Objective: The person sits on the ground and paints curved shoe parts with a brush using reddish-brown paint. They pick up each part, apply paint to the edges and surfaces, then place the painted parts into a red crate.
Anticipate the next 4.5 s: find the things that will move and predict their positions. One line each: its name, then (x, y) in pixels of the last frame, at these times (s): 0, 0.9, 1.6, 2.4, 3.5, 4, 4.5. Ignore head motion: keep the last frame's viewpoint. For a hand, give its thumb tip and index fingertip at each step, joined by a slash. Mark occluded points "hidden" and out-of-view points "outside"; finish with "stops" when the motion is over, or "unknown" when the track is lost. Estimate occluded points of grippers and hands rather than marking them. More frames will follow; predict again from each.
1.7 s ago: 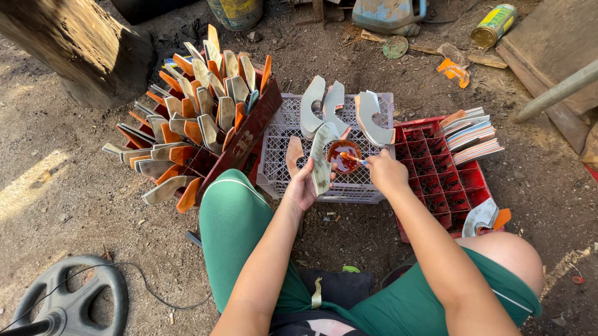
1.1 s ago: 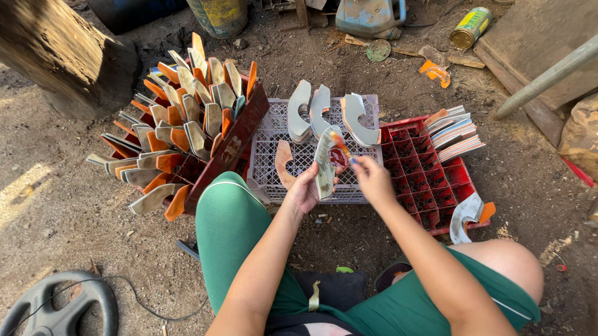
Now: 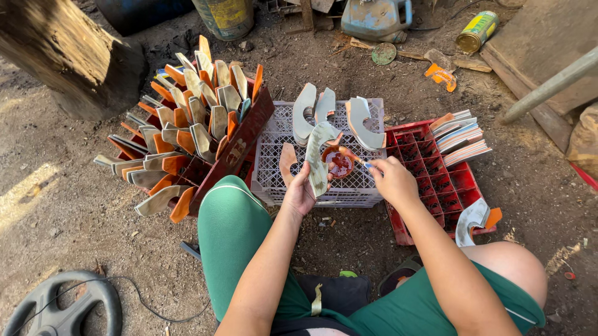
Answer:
mottled grey-green curved shoe part: (315, 157) (327, 164) (316, 156) (315, 157) (317, 159) (255, 105) (255, 134)
blue-and-white handled paint brush: (364, 163) (353, 159) (363, 164) (352, 155) (355, 161) (351, 167) (345, 167)
left hand: (305, 161)/(322, 157) (316, 164)/(334, 164) (304, 160)/(322, 156) (303, 159)/(321, 157) (311, 160)/(322, 161) (247, 118)/(263, 111) (243, 146)/(268, 133)
right hand: (372, 170)/(372, 165) (364, 164)/(364, 157) (370, 172)/(369, 167) (359, 162)/(358, 153) (363, 166)/(362, 160) (354, 169)/(360, 167) (345, 170)/(355, 156)

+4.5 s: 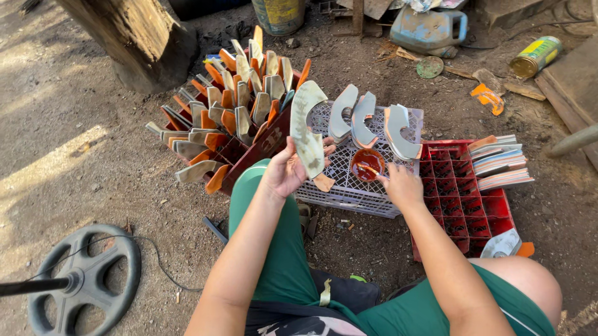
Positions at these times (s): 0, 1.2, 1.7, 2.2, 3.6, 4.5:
mottled grey-green curved shoe part: (301, 129) (217, 103) (223, 130) (228, 133) (226, 134) hidden
left hand: (289, 139)/(313, 130) (214, 133)/(219, 119) (211, 137)/(236, 130) (215, 144)/(238, 135) (230, 145)/(217, 132) (215, 119)/(202, 102)
right hand: (378, 178)/(391, 166) (201, 89)/(207, 81) (211, 120)/(217, 111) (222, 124)/(224, 119) (224, 126)/(230, 122) (301, 89)/(296, 79)

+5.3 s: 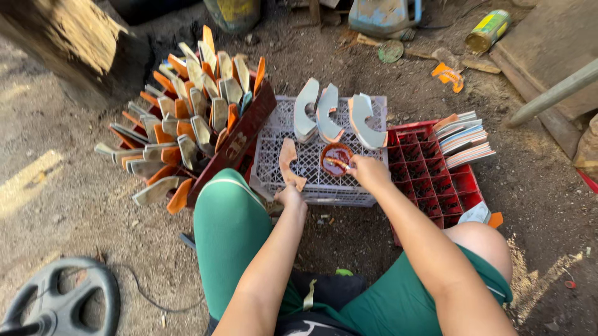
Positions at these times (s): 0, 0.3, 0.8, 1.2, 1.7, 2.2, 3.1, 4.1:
blue-and-white handled paint brush: (349, 168) (344, 170) (349, 163) (357, 167) (357, 170) (361, 148) (352, 154) (360, 157)
tan-orange curved shoe part: (285, 165) (284, 169) (289, 166) (305, 135) (304, 136) (305, 137) (322, 138) (324, 137)
left hand: (291, 177)/(281, 184) (292, 179)/(292, 180) (297, 181)/(291, 176) (300, 154)/(299, 144) (296, 149)/(297, 150) (294, 151)/(297, 151) (310, 153)/(312, 150) (303, 152)/(309, 153)
right hand: (349, 172)/(354, 165) (346, 174)/(347, 166) (353, 167)/(354, 162) (358, 172)/(362, 165) (361, 176)/(364, 170) (367, 164)/(370, 154) (349, 165)/(352, 158) (365, 165)/(365, 160)

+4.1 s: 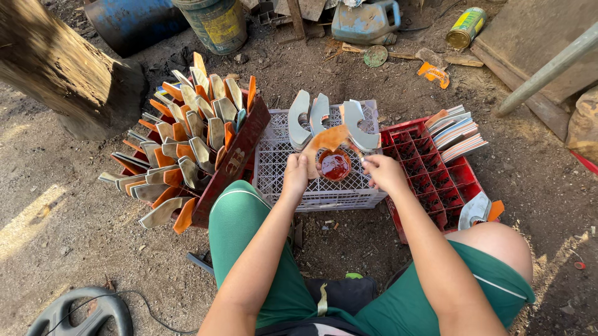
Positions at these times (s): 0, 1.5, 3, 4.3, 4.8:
blue-and-white handled paint brush: (361, 157) (364, 150) (384, 143) (372, 152) (377, 147)
tan-orange curved shoe part: (324, 139) (323, 147) (334, 144) (343, 149) (343, 147)
left hand: (304, 154)/(309, 155) (305, 151)/(323, 156) (318, 178)/(320, 159) (317, 176)/(328, 157) (322, 176)/(325, 148)
right hand: (366, 165)/(365, 160) (361, 159)/(363, 151) (384, 153)/(386, 145) (369, 160)/(372, 154) (378, 155)/(381, 148)

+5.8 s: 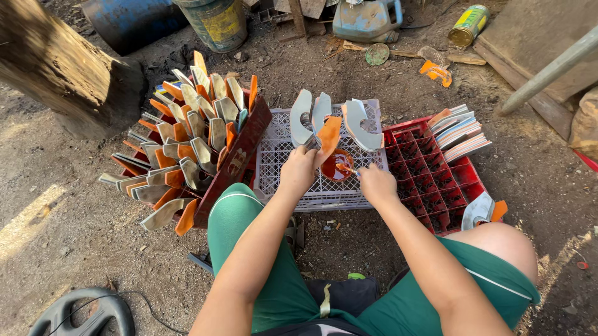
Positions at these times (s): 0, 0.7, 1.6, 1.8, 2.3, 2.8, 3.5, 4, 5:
blue-and-white handled paint brush: (355, 172) (349, 161) (373, 150) (369, 161) (367, 162) (364, 147) (364, 154) (358, 152) (382, 139)
tan-orange curved shoe part: (328, 140) (332, 139) (343, 144) (342, 141) (332, 137) (326, 139) (332, 140) (332, 135) (362, 170)
left hand: (311, 170)/(315, 150) (312, 168)/(318, 150) (322, 172)/(329, 153) (321, 170)/(327, 150) (327, 171)/(321, 150) (306, 149)/(317, 151) (316, 154)/(322, 159) (324, 153)/(335, 155) (337, 179)/(351, 153)
right hand: (359, 176)/(360, 173) (357, 170)/(357, 163) (372, 159)/(374, 152) (375, 164)/(373, 163) (371, 166)/(366, 170) (369, 157)/(367, 150) (368, 160)/(372, 155) (346, 165)/(349, 169) (376, 150)/(373, 157)

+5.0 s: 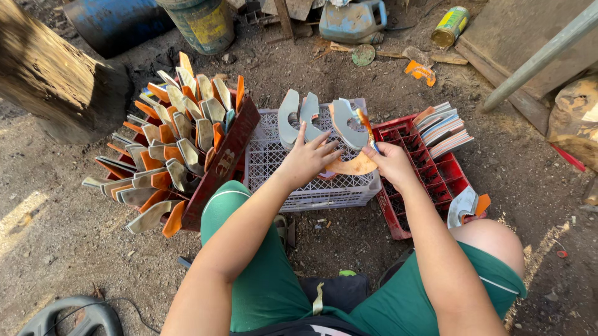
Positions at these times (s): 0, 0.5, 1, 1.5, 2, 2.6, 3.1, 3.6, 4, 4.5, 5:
blue-and-white handled paint brush: (371, 136) (343, 163) (340, 158) (352, 154) (343, 161) (343, 160) (361, 146) (360, 152) (358, 149) (349, 159) (349, 160)
tan-orange curved shoe part: (352, 167) (310, 138) (313, 139) (321, 144) (314, 143) (327, 150) (326, 153) (324, 149) (322, 148) (325, 154) (324, 141)
left hand: (328, 177)/(341, 151) (298, 156)/(296, 153) (297, 162)/(296, 158) (299, 160)/(300, 157) (294, 160)/(295, 156) (302, 160)/(304, 155) (302, 163)/(306, 157) (297, 164)/(303, 155) (299, 168)/(301, 159) (299, 164)/(305, 158) (307, 165)/(306, 153)
right hand: (366, 147)/(363, 154) (346, 166)/(352, 164) (342, 162)/(345, 158) (354, 159)/(357, 157) (344, 165)/(346, 161) (351, 161)/(353, 156) (363, 152)/(365, 147) (364, 159)/(365, 155) (357, 159)/(358, 155) (354, 161)/(355, 156) (349, 163)/(349, 155)

